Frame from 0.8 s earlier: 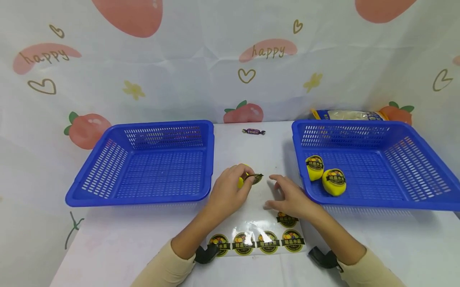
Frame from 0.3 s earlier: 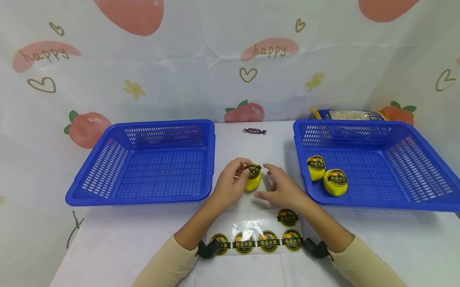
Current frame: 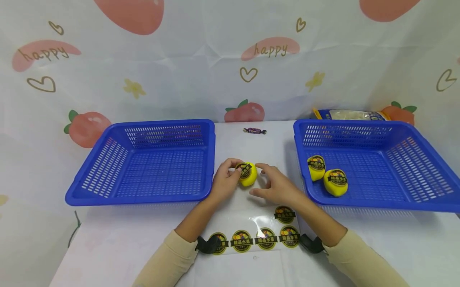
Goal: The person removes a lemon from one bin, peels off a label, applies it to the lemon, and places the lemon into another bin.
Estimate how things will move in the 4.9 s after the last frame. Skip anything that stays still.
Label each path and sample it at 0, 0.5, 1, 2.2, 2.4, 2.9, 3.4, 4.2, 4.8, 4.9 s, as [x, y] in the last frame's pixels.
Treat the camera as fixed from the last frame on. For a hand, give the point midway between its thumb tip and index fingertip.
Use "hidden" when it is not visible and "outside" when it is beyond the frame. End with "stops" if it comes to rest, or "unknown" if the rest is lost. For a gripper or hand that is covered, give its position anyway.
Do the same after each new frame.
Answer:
left hand: [241, 167] [245, 170] [248, 169] [247, 170] [247, 170] [244, 171] [242, 172] [251, 172] stops

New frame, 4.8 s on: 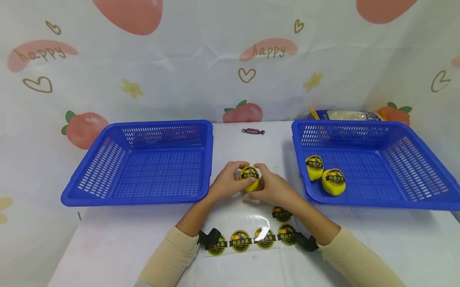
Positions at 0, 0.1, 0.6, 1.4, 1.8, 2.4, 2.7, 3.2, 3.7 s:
yellow lemon: [249, 179] [249, 179] [250, 179] [251, 179] [253, 178] [283, 167] [305, 164] [344, 168] [358, 171]
round black and gold label: [249, 175] [249, 175] [250, 175] [252, 174] [253, 173] [284, 162] [307, 158] [345, 162] [360, 167]
left hand: [250, 173] [251, 172] [253, 179] [253, 180] [256, 179] [287, 168] [310, 165] [349, 170] [360, 176]
right hand: [248, 182] [249, 181] [272, 188] [385, 190] [387, 200] stops

